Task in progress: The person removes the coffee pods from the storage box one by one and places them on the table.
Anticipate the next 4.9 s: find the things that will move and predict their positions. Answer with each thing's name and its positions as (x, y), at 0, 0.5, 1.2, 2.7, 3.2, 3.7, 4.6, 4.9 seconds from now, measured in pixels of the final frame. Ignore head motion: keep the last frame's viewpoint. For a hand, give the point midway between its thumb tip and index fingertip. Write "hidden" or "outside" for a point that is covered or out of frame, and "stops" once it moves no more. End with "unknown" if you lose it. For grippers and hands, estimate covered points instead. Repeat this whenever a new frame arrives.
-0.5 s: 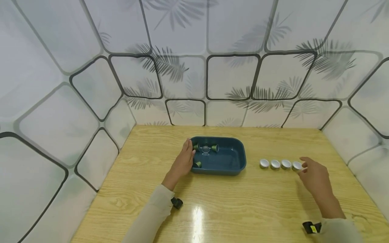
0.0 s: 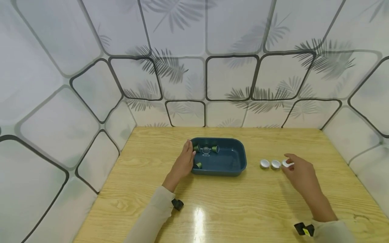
right hand: (282, 161) (268, 156) (254, 153) (237, 152) (235, 151) (233, 153) (220, 149) (218, 150)

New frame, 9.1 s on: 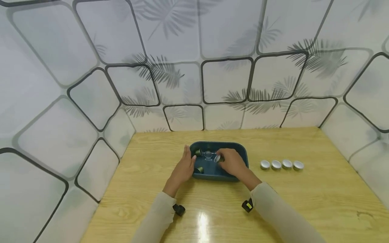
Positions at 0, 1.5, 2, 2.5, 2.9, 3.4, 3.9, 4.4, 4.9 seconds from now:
green coffee pod with silver lid: (218, 158) (239, 162) (246, 165) (260, 169) (266, 172) (269, 174) stops
right hand: (217, 159) (237, 162) (245, 165) (257, 168) (264, 173) (268, 174) stops

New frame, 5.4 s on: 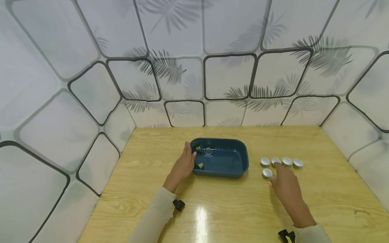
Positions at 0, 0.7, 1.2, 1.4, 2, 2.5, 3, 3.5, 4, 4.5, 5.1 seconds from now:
green coffee pod with silver lid: (201, 165) (201, 165) (201, 165) (201, 165) (201, 165) (201, 165) (201, 166) (204, 165) (211, 165) (213, 164) (213, 161)
right hand: (271, 172) (246, 163) (233, 161) (230, 160) (210, 163) (202, 164) (202, 166) (201, 165) (208, 164) (211, 162) (212, 160)

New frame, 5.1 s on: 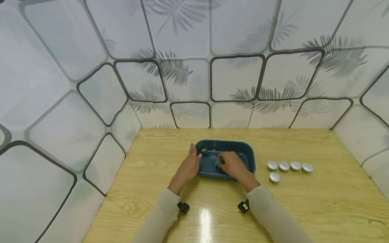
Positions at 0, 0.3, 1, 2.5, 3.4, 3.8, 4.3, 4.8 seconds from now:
green coffee pod with silver lid: (219, 163) (219, 161) (228, 164) (250, 166) (265, 172) (270, 174) (277, 178) (288, 178)
right hand: (218, 162) (218, 161) (227, 164) (249, 167) (263, 172) (269, 175) (276, 177) (286, 179)

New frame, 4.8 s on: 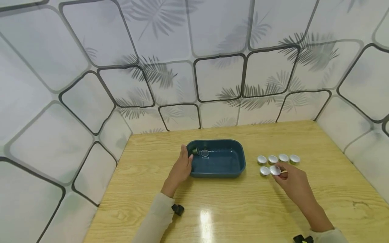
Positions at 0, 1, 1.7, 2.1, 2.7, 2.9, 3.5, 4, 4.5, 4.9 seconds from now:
right hand: (273, 171) (277, 172) (276, 171) (275, 170) (276, 171) (279, 171) (274, 168) (253, 162) (236, 164) (227, 160)

